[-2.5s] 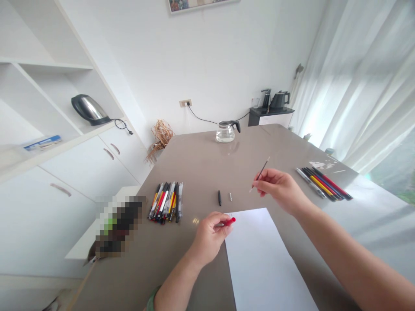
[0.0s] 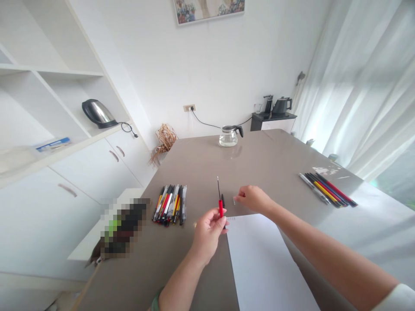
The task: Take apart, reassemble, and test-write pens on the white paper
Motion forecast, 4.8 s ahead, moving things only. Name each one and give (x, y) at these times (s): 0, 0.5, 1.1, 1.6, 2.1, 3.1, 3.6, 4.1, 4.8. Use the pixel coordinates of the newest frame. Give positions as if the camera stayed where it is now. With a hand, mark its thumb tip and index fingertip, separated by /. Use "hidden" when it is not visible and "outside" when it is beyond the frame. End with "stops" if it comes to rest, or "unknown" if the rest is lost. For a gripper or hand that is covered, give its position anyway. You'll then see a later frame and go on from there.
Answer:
red pen barrel: (221, 212) (224, 213) (231, 219) (233, 220) (233, 220) (219, 210) (228, 215) (229, 217) (230, 218)
thin ink refill: (219, 188) (222, 189) (234, 197) (237, 199) (237, 200) (217, 189) (230, 195) (233, 197) (236, 200)
small pen spring: (234, 200) (239, 191) (245, 179) (241, 184) (239, 189) (216, 181) (230, 187) (234, 189) hidden
black pen grip tip: (223, 200) (223, 200) (223, 200) (223, 200) (223, 200) (223, 196) (255, 174) (248, 176) (247, 179)
left hand: (226, 217)/(226, 210) (228, 220)/(229, 215) (235, 227)/(236, 223) (236, 229)/(238, 225) (237, 228)/(238, 224) (224, 217)/(224, 211) (232, 223)/(234, 219) stops
right hand: (237, 197)/(242, 202) (237, 200)/(238, 202) (253, 174)/(249, 177) (248, 178)/(244, 181) (243, 184)/(241, 186) (221, 201)/(227, 203) (257, 174)/(252, 171) (253, 180)/(249, 176) (250, 180)/(246, 176)

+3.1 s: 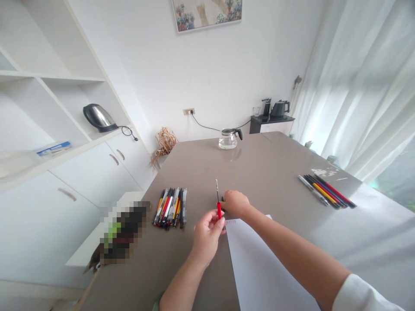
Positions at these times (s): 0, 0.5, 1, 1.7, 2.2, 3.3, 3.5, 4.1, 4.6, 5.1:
red pen barrel: (219, 213) (228, 218) (230, 219) (230, 221) (229, 217) stops
thin ink refill: (217, 192) (230, 197) (233, 199) (236, 202) hidden hidden hidden hidden hidden hidden
small pen spring: (217, 184) (231, 190) (235, 191) hidden hidden hidden hidden hidden hidden hidden
black pen grip tip: (223, 199) (254, 177) (246, 179) (246, 181) (236, 196) (237, 199) (235, 198) (236, 201) stops
left hand: (224, 219)/(225, 213) (232, 226)/(234, 221) (234, 227)/(234, 222) (234, 228)/(235, 220) (232, 225)/(233, 215) (229, 222)/(232, 217) (228, 220)/(231, 216) stops
right hand: (221, 204)/(227, 205) (256, 176)/(252, 174) (252, 182)/(248, 178) (249, 183)/(245, 178) (240, 196)/(235, 193) (238, 198)/(237, 197) (240, 195)/(233, 195) (241, 193)/(238, 200) (242, 191)/(233, 195) (240, 193)/(241, 202)

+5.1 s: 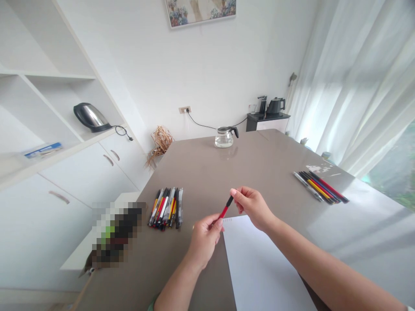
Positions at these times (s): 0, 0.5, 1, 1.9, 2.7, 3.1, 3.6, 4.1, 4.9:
red pen barrel: (222, 214) (223, 213) (222, 213) (222, 214) (222, 215) (222, 214) (223, 214) (223, 214) (231, 186)
black pen grip tip: (230, 200) (230, 200) (230, 201) (229, 202) (230, 202) (230, 201) (229, 199) (229, 203) (205, 188)
left hand: (223, 220)/(226, 213) (222, 220)/(225, 214) (222, 220)/(225, 214) (223, 220)/(225, 214) (223, 220)/(226, 214) (222, 219)/(227, 214) (221, 219)/(227, 221) (222, 219)/(226, 227) (239, 242)/(241, 230)
right hand: (235, 192)/(236, 201) (234, 193)/(235, 200) (235, 191)/(234, 198) (235, 191)/(236, 199) (235, 192)/(239, 202) (235, 192)/(233, 198) (236, 191)/(229, 194) (235, 193)/(231, 198) (241, 188)/(240, 185)

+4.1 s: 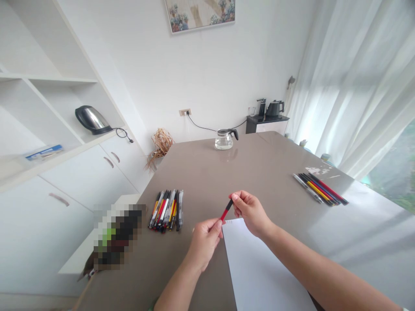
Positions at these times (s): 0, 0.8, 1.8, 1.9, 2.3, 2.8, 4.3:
red pen barrel: (224, 216) (231, 188) (295, 178) (295, 178) (295, 179) (289, 181) (257, 215)
black pen grip tip: (230, 205) (205, 190) (278, 201) (279, 201) (278, 201) (270, 198) (238, 219)
left hand: (223, 221)/(226, 230) (239, 244)/(242, 232) (261, 309)/(266, 268) stops
right hand: (235, 195)/(231, 200) (241, 190)/(240, 187) (313, 156)/(299, 164) (310, 157)/(299, 164) (312, 157)/(300, 164) (289, 160)/(281, 162) (242, 218)/(238, 222)

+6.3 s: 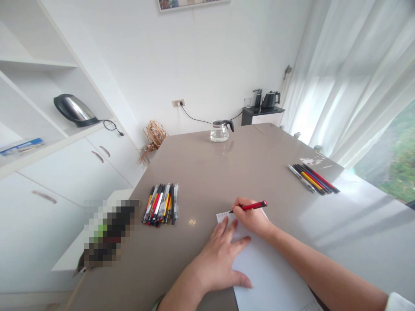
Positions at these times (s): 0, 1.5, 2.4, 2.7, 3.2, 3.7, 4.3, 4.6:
red pen barrel: (253, 206) (253, 205) (253, 206) (258, 204) (266, 184) (295, 179) (297, 181) (276, 179)
black pen grip tip: (234, 211) (234, 212) (234, 212) (236, 209) (260, 205) (273, 201) (276, 199) (258, 185)
right hand: (239, 209)/(236, 214) (239, 209)/(238, 215) (239, 209)/(238, 215) (241, 205)/(239, 211) (265, 182)/(256, 178) (313, 169)/(298, 189) (313, 169)/(301, 188) (283, 171)/(273, 176)

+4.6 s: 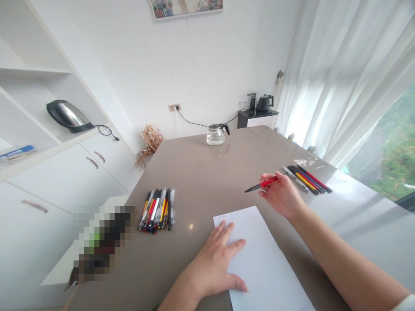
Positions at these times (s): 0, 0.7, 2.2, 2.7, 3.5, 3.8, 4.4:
red pen barrel: (269, 181) (295, 166) (296, 182) stops
black pen grip tip: (252, 188) (284, 158) (285, 171) stops
right hand: (277, 174)/(267, 178) (300, 174)/(301, 169) (246, 223)/(247, 223) stops

